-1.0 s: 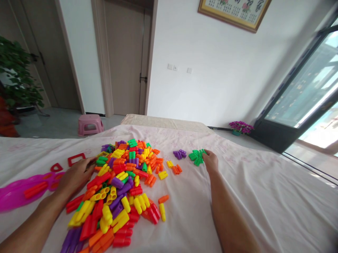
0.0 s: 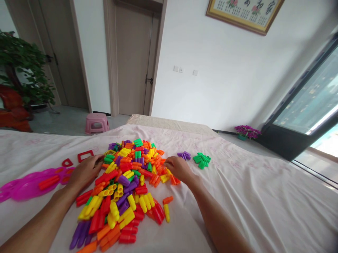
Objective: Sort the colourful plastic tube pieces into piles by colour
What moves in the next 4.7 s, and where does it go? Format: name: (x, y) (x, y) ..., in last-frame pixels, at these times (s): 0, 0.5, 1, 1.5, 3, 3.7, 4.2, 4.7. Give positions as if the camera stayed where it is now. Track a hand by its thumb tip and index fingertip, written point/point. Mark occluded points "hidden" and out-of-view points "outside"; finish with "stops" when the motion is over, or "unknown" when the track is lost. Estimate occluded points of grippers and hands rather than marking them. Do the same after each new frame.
green tube piece: (149, 167) (150, 168) (179, 148) (199, 155) hidden hidden hidden hidden
red tube piece: hidden hidden hidden hidden (146, 171) (146, 170) (150, 171) (163, 157)
left hand: (104, 161)/(105, 157) (104, 161)/(105, 157) (104, 161)/(105, 157) (104, 160)/(104, 157) (104, 160)/(104, 157) (103, 161)/(105, 157) (124, 161)/(126, 157) (133, 164)/(132, 162)
right hand: (166, 165)/(164, 168) (152, 171)/(150, 167) (178, 149)/(179, 149) (202, 155)/(201, 153) (150, 173)/(145, 168) (150, 172)/(152, 174) (150, 173)/(148, 174) (162, 161)/(160, 158)

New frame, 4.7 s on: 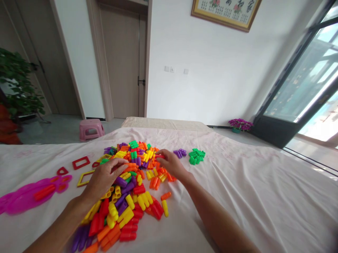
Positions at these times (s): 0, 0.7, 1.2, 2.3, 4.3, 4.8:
red tube piece: (158, 156) (213, 160) (213, 163) (210, 157) stops
red tube piece: (156, 209) (156, 209) (156, 209) (156, 209) (156, 209) (156, 200)
left hand: (128, 165)/(128, 163) (100, 166)/(99, 163) stops
right hand: (157, 159)/(155, 157) (214, 162)/(212, 159) (211, 165)/(211, 162) (212, 154)/(209, 148) (171, 161)/(170, 159) (152, 219)/(149, 197)

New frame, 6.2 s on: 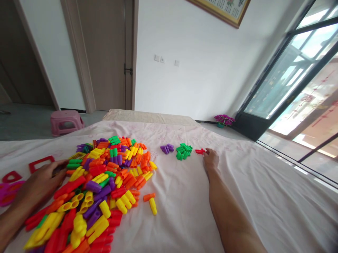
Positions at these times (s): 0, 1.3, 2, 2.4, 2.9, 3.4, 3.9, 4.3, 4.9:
red tube piece: (203, 151) (197, 155) hidden hidden hidden hidden hidden hidden hidden
red tube piece: (116, 217) (118, 217) (181, 140) (203, 150) (201, 153) hidden hidden hidden hidden
red multi-tube piece: (102, 243) (102, 243) (102, 243) (102, 243) (102, 243) (102, 243) (99, 247) (145, 161) (197, 148)
right hand: (205, 153)/(205, 149) (112, 224)/(114, 217) (181, 139)/(181, 139) (203, 150)/(204, 150) (202, 149)/(203, 148) (119, 212)/(117, 214) (95, 252)/(89, 243) (149, 165)/(143, 160) (200, 147)/(196, 145)

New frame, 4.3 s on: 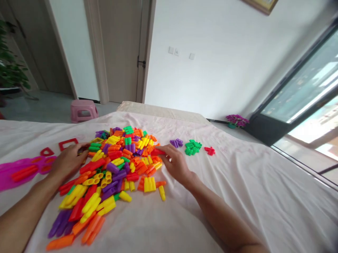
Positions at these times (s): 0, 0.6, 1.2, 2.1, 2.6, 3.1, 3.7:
red multi-tube piece: (158, 152) (207, 146) hidden hidden hidden hidden hidden
red tube piece: hidden hidden hidden hidden (112, 164) (112, 164) (135, 145)
left hand: (91, 149)/(91, 145) (92, 148)/(91, 145) (79, 167)/(87, 151) (136, 156)/(136, 138) (90, 140)/(96, 136) (91, 140)/(97, 140) (90, 141)/(96, 140)
right hand: (161, 156)/(157, 150) (210, 145)/(206, 143) (172, 163)/(170, 151) (143, 152)/(141, 142) (153, 147)/(149, 144) (125, 161)/(121, 161) (136, 149)/(137, 151)

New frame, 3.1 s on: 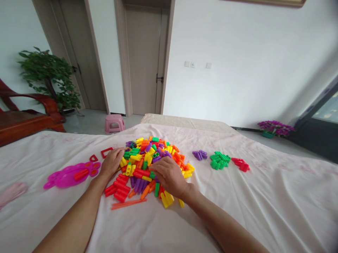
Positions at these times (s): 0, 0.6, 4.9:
red tube piece: (141, 174) (161, 156) hidden
right hand: (153, 172)/(149, 171) (162, 160)/(163, 162) (253, 154)/(249, 157)

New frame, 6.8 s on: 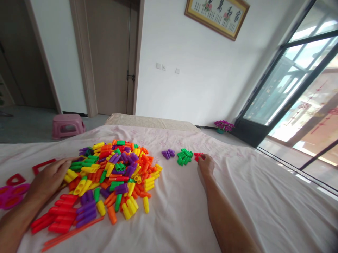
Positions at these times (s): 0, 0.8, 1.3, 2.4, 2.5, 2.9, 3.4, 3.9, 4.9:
red tube piece: hidden hidden (123, 176) (130, 170) (141, 161) (191, 151) (201, 156) hidden hidden
left hand: (70, 162)/(76, 159) (70, 161)/(78, 159) (70, 160)/(79, 158) (116, 178)/(119, 171) (114, 175)/(116, 168) (84, 156)/(87, 152) (64, 164)/(67, 162) (64, 163)/(68, 161) (62, 163)/(69, 160)
right hand: (200, 157)/(200, 156) (141, 169)/(139, 170) (128, 172)/(127, 173) (134, 165)/(134, 166) (144, 158)/(143, 159) (194, 150)/(191, 148) (203, 159)/(201, 156) (148, 170)/(145, 171) (51, 234)/(66, 214)

